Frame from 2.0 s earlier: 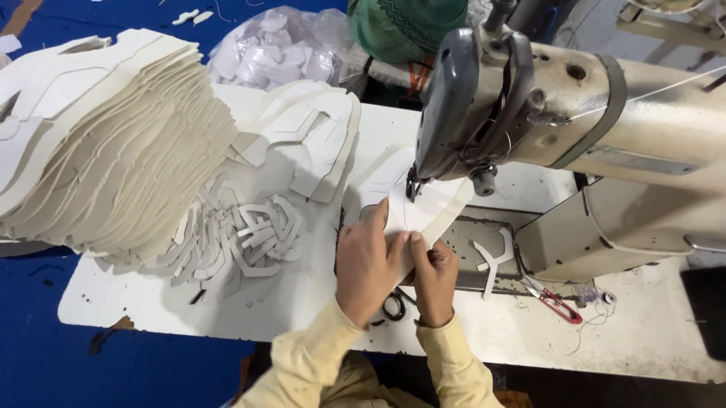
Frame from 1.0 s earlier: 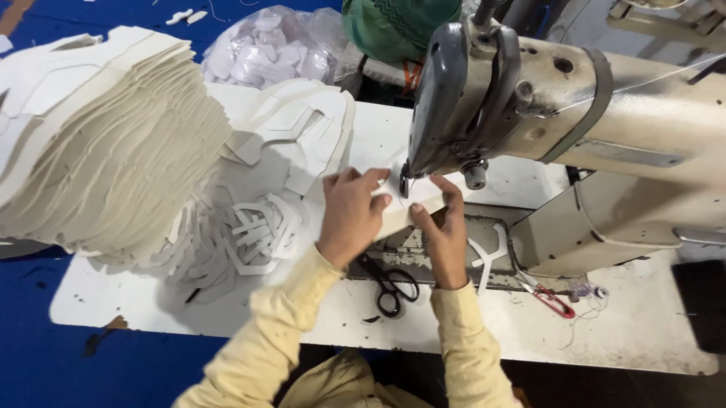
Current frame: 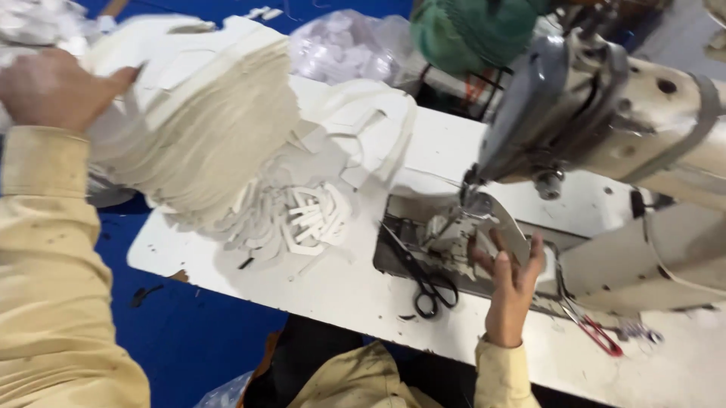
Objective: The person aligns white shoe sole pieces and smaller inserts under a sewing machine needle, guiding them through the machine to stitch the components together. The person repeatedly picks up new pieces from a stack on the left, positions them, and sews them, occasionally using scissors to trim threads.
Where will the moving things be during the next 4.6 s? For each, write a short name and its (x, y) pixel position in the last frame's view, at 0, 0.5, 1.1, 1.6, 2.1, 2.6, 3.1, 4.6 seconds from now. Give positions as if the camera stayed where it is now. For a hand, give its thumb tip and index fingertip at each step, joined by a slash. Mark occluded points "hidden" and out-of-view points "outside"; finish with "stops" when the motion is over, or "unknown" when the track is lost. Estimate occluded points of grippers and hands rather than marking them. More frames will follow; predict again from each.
white shoe upper: (490, 213) (510, 230) stops
white shoe upper: (165, 59) (415, 277) (448, 277) (439, 284) (434, 268) (436, 270) (438, 274) (441, 283)
white Y-shaped insert strip: hidden hidden hidden (306, 184) (423, 284) (426, 273) (427, 274) (439, 288)
left hand: (135, 78)/(68, 68) (373, 294)/(377, 274) (366, 241)/(365, 229) (316, 206)/(313, 201) (413, 291)/(416, 283) (422, 299)/(421, 291) (426, 296)/(426, 280) (422, 278)/(426, 264)
right hand: (506, 255)/(531, 232) (471, 331)/(464, 309) (442, 322)/(461, 300) (436, 307)/(445, 294) (439, 294)/(444, 278) (440, 291)/(446, 272) (438, 294)/(444, 271) (426, 333)/(449, 306)

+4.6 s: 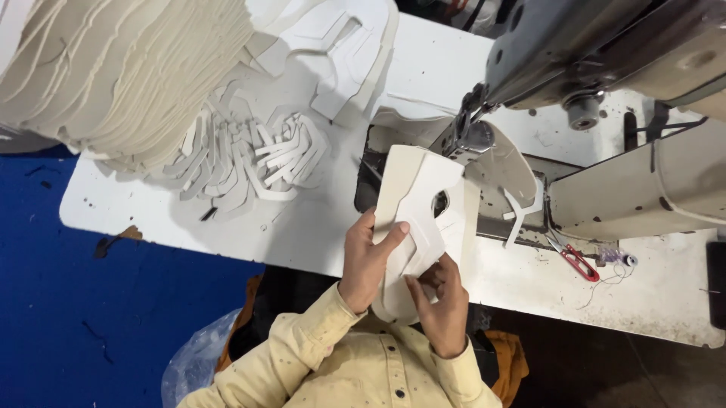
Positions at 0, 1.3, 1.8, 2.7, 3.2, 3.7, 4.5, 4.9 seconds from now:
white shoe upper: (501, 161) (501, 161) (501, 161) (501, 161) (501, 161) (379, 130) (328, 57) (331, 19)
white shoe upper: (424, 227) (424, 179) (421, 185) (432, 193) (469, 186) stops
white Y-shaped insert strip: (422, 232) (436, 160) (443, 162) (438, 159) (449, 160) (460, 161) stops
black scissors: (372, 176) (372, 176) (372, 176) (372, 176) (372, 176) (412, 260) (390, 215) (418, 238)
left hand: (406, 225)/(409, 209) (445, 143)/(453, 117) (451, 144)/(436, 106) (444, 141)/(429, 114) (444, 156)/(418, 132) (404, 92)/(399, 97) (354, 116)/(336, 108) (391, 100)/(363, 51)
right hand: (411, 280)/(434, 251) (438, 175)/(423, 181) (454, 172)/(442, 178) (491, 238)/(495, 211) (438, 258)/(447, 237) (406, 267)/(409, 256) (379, 228)/(395, 219) (424, 244)/(436, 229)

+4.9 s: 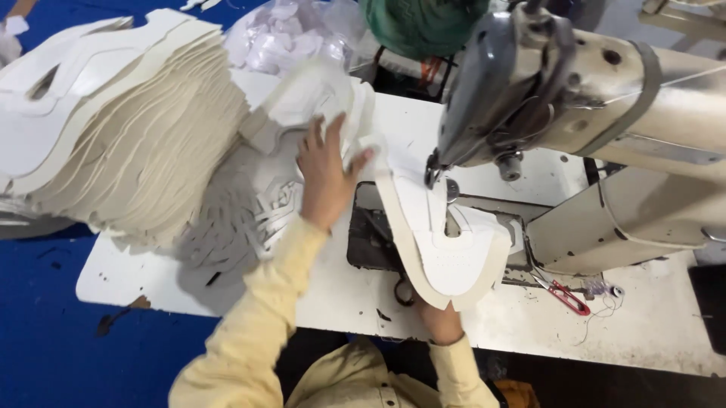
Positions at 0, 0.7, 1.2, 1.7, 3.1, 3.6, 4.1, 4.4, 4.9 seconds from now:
white shoe upper: (312, 104) (315, 124) stops
white shoe upper: (442, 224) (448, 217) (450, 216) (446, 217) (413, 191) (400, 199) (420, 213) (420, 206) (420, 205)
white Y-shaped insert strip: (437, 206) (432, 201) (430, 202) (431, 202) (416, 181) (397, 189) (418, 220) (417, 212) (418, 209)
black scissors: (399, 278) (415, 279) stops
left hand: (370, 158)/(343, 121) (427, 200)/(412, 179) (420, 201)/(410, 173) (423, 214)/(414, 190) (413, 220)/(398, 190) (382, 244)/(388, 227) (412, 229)/(409, 219) (418, 232)/(411, 210) (415, 207)/(411, 189)
right hand: (413, 284)/(423, 269) (474, 247)/(500, 210) (467, 250)/(494, 215) (468, 256)/(484, 221) (650, 258)/(718, 236) (624, 259)/(680, 230) (613, 253)/(688, 235) (471, 247)/(473, 230) (449, 228)/(446, 225)

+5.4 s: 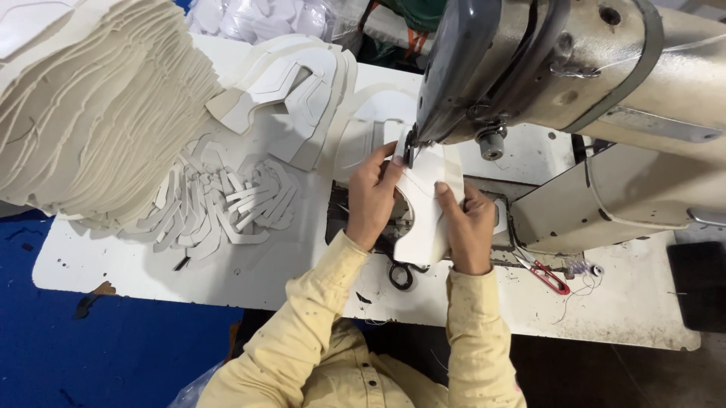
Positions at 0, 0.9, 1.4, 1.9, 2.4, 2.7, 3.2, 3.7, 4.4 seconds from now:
white shoe upper: (411, 176) (409, 167) (418, 162) (383, 175) (387, 169) stops
white shoe upper: (34, 25) (34, 25) (34, 25) (34, 25) outside (317, 270) (419, 262) (403, 262) (396, 251)
white Y-shaped insert strip: hidden hidden hidden hidden hidden hidden hidden (290, 185) (372, 256)
left hand: (400, 160)/(400, 147) (389, 185)/(388, 162) (379, 136)/(391, 125) (68, 35)/outside outside (260, 277)/(254, 256) (380, 266)/(381, 257) (287, 199)/(280, 198) (370, 274)/(369, 266)
right hand: (439, 188)/(437, 184) (418, 183)/(439, 152) (428, 182)/(450, 159) (447, 182)/(444, 160) (395, 269)/(389, 258) (383, 308)/(383, 283) (414, 299)/(433, 279) (397, 291)/(405, 274) (394, 270)/(397, 250)

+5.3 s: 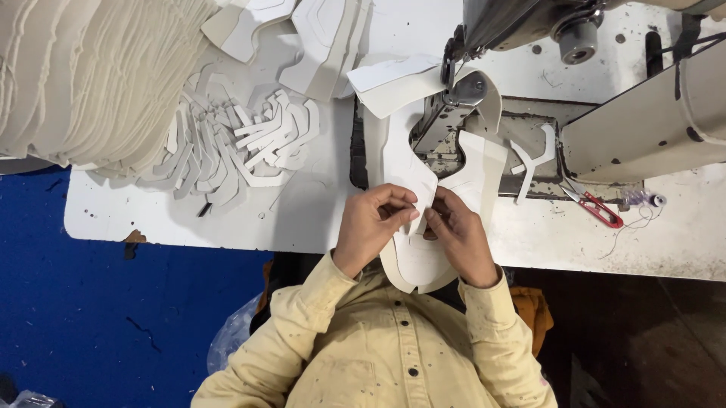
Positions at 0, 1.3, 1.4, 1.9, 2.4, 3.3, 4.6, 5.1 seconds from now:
white shoe upper: (429, 195) (429, 200) (429, 200) (430, 200) (425, 194) (429, 191) (423, 151) (430, 143)
white Y-shaped insert strip: (415, 202) (411, 198) (411, 198) (414, 200) (410, 205) (418, 204) (435, 127) (439, 114)
left hand: (417, 214)/(414, 203) (411, 211)/(407, 202) (411, 211)/(407, 203) (414, 215)/(410, 207) (393, 204)/(377, 179) (396, 196)/(396, 195) (439, 110)/(434, 95) (442, 97)/(442, 73)
right hand: (427, 213)/(427, 192) (424, 230)/(423, 192) (421, 231)/(423, 191) (414, 238)/(426, 192) (411, 249)/(424, 207) (407, 250)/(429, 216) (437, 144)/(424, 151) (436, 125)/(424, 135)

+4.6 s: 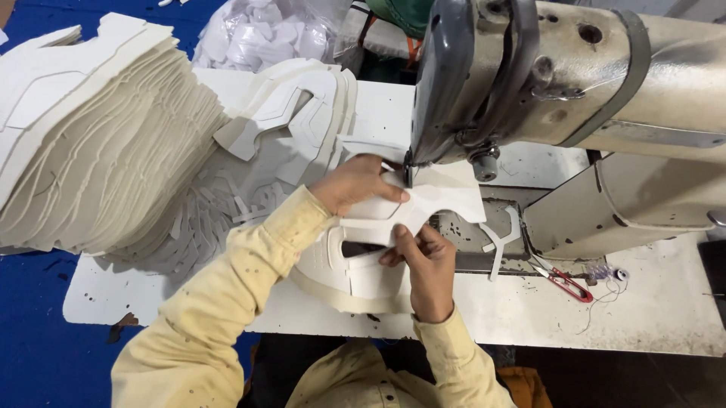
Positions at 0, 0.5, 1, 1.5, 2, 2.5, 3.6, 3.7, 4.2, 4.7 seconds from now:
white shoe upper: (374, 150) (374, 150) (374, 150) (374, 150) (374, 150) (374, 150) (295, 161) (296, 169) (277, 178) (276, 180)
white shoe upper: (391, 232) (397, 226) (385, 229) (382, 228) (442, 233) (423, 226) (409, 222) stops
white Y-shaped insert strip: (399, 213) (403, 203) (403, 208) (398, 200) (409, 213) (409, 212) (415, 209) stops
black scissors: (339, 233) (339, 233) (339, 233) (339, 233) (380, 268) (413, 297) (382, 276) (379, 270) (358, 259) (356, 262)
left hand: (403, 199)/(402, 183) (406, 187)/(408, 165) (401, 202)/(390, 182) (399, 185)/(391, 168) (403, 197)/(385, 177) (390, 210)/(372, 192) (315, 177)/(304, 151) (314, 181)/(302, 155) (311, 192)/(296, 172) (312, 193)/(297, 175)
right hand: (400, 229)/(391, 233) (399, 212)/(391, 220) (417, 207)/(412, 223) (426, 217)/(413, 234) (491, 276)/(513, 241) (417, 301)/(417, 285) (367, 303)/(378, 291) (364, 295)/(381, 278) (347, 286)/(353, 271) (336, 286)/(357, 274)

